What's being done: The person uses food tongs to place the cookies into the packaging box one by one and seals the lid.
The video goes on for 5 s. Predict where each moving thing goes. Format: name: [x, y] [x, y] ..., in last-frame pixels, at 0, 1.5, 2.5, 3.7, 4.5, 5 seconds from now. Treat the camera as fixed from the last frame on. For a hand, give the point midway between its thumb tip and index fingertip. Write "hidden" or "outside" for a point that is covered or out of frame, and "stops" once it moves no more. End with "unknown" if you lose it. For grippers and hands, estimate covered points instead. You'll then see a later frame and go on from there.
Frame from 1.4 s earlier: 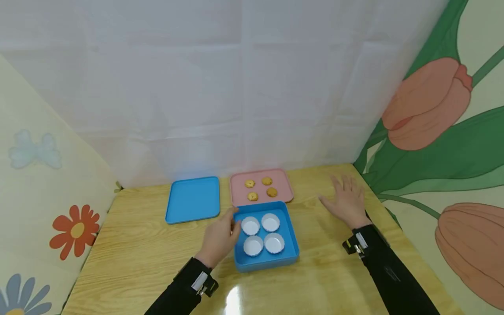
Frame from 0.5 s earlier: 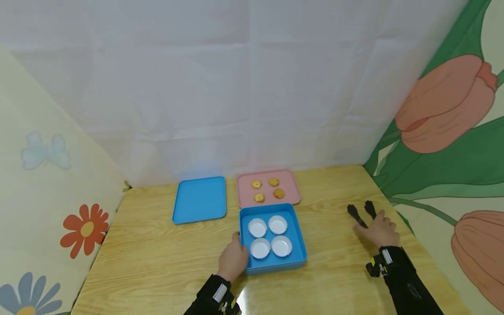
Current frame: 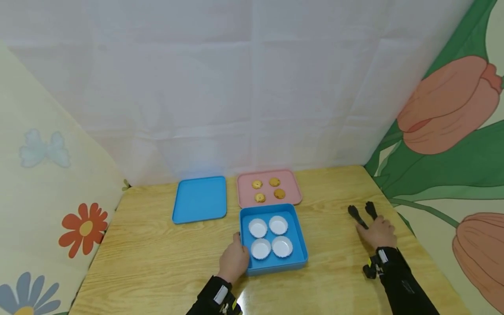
black-tipped metal food tongs: [380, 240] [322, 190] [299, 183] [305, 184] [314, 213] [319, 224]
golden brown cookie: [275, 182] [275, 182] [275, 182] [278, 176] [275, 205] [278, 219]
right hand: [364, 223] [303, 180] [274, 180] [278, 178] [284, 209] [287, 221]

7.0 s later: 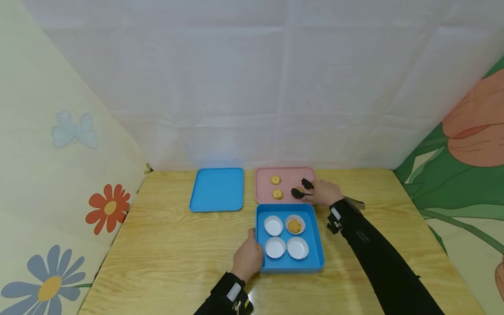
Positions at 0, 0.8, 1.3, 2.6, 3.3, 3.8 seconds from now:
black-tipped metal food tongs: [329, 195] [328, 197] [332, 197] [344, 256] [343, 254] [334, 221]
golden brown cookie: [300, 190] [300, 190] [303, 187] [297, 245] stops
right hand: [302, 195] [302, 198] [306, 195] [306, 252] [305, 251] [301, 211]

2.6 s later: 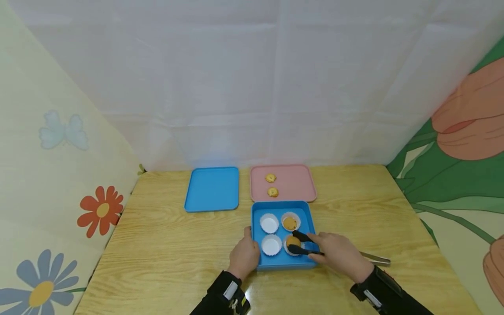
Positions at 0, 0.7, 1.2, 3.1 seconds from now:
black-tipped metal food tongs: [339, 251] [339, 250] [329, 217] hidden
right hand: [302, 249] [301, 247] [297, 208] unknown

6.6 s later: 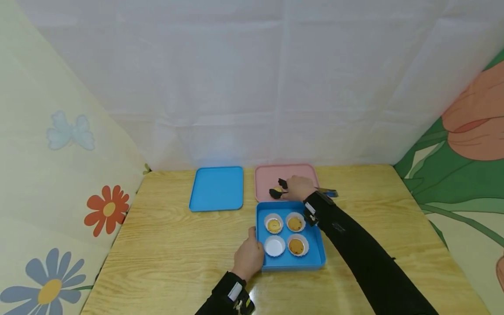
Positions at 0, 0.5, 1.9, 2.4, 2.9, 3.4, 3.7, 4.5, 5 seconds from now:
black-tipped metal food tongs: [304, 190] [304, 192] [321, 235] [319, 246] [319, 245] [333, 231] [354, 223] [410, 236] [415, 249]
pale yellow swirl cookie: [278, 191] [278, 191] [276, 226] [275, 242] [275, 247] stops
right hand: [279, 197] [279, 197] [285, 231] [282, 246] [283, 243] [299, 219] [326, 202] [392, 213] [398, 226]

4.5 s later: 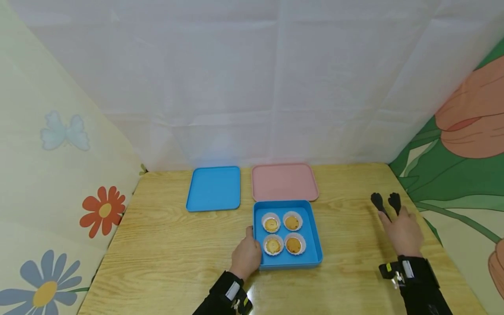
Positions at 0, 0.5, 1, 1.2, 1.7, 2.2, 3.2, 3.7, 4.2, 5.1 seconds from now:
black-tipped metal food tongs: [405, 234] [410, 246] [409, 249] stops
blue square box lid: [214, 189] [214, 189] [214, 189] [214, 189] [214, 189] [214, 189] [216, 196] [213, 178] [250, 166] [299, 210]
left hand: [247, 234] [247, 234] [247, 234] [247, 234] [247, 231] [227, 211] [229, 214] [212, 189] [223, 191] [257, 212]
right hand: [387, 211] [393, 224] [393, 229] [393, 229] [395, 229] [391, 220] [371, 225] [363, 224] [338, 213] [319, 213]

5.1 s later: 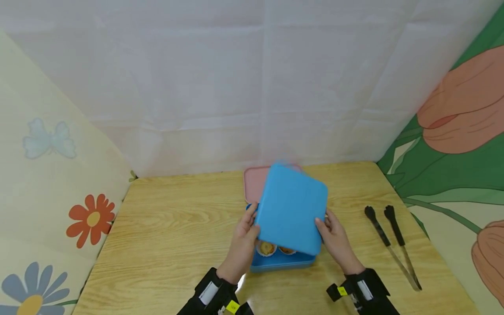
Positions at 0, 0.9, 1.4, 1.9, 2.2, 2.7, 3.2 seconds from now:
blue square box lid: [291, 209] [279, 223] [278, 229] [278, 232] [278, 231] [278, 232] hidden
left hand: [250, 214] [243, 230] [241, 239] stops
right hand: [311, 212] [300, 213] [296, 219] stops

